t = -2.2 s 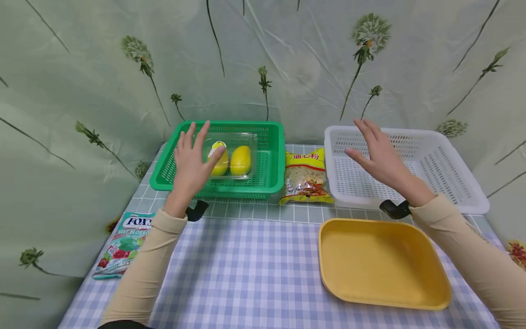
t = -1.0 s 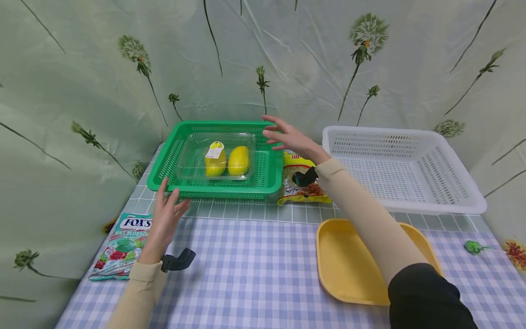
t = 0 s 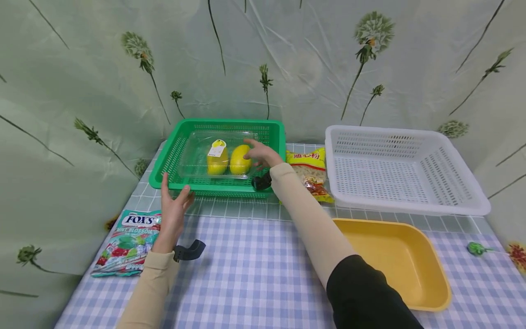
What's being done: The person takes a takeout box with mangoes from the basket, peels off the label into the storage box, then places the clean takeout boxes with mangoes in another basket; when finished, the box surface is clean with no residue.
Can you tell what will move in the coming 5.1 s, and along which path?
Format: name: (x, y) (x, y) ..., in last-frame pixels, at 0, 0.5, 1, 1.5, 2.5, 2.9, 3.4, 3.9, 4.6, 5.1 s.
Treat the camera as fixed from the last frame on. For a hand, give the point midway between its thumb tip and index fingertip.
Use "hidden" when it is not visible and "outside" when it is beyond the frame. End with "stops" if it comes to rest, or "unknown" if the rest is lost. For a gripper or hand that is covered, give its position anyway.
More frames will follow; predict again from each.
clear takeout box with mangoes: (219, 155) (222, 147) (228, 145) (242, 163) (255, 232) (253, 235) (253, 239) stops
white and yellow label: (217, 149) (219, 139) (228, 136) (242, 153) (252, 226) (251, 232) stops
right hand: (240, 147) (246, 140) (260, 135) (283, 154) (296, 216) (291, 227) (287, 232) (287, 232) (292, 225) (276, 217)

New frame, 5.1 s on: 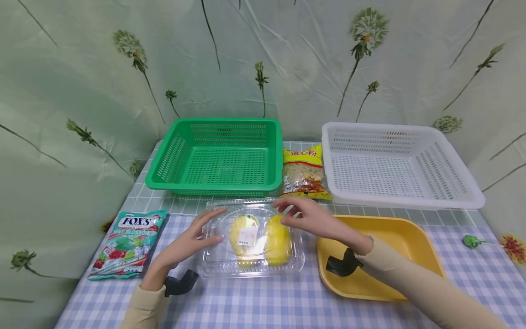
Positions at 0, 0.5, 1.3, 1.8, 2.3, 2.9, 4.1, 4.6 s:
white and yellow label: (248, 232) (248, 232) (247, 231) (246, 232) (268, 222) (341, 222) (370, 260) (365, 259)
right hand: (274, 215) (250, 217) (244, 224) (243, 223) (264, 213) (339, 212) (369, 250) (370, 252)

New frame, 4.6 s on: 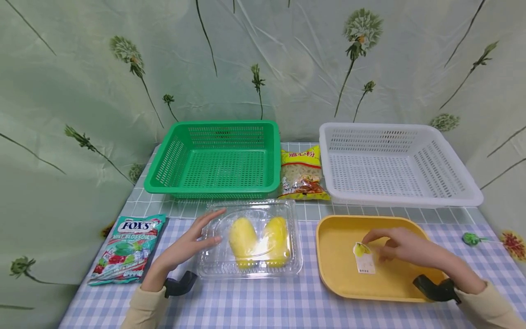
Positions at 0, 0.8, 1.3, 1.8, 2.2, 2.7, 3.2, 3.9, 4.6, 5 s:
clear takeout box with mangoes: hidden hidden (250, 239) (253, 248) (273, 252) (303, 208) (342, 164) (369, 129) (389, 141) (389, 158)
right hand: (369, 251) (394, 203) stops

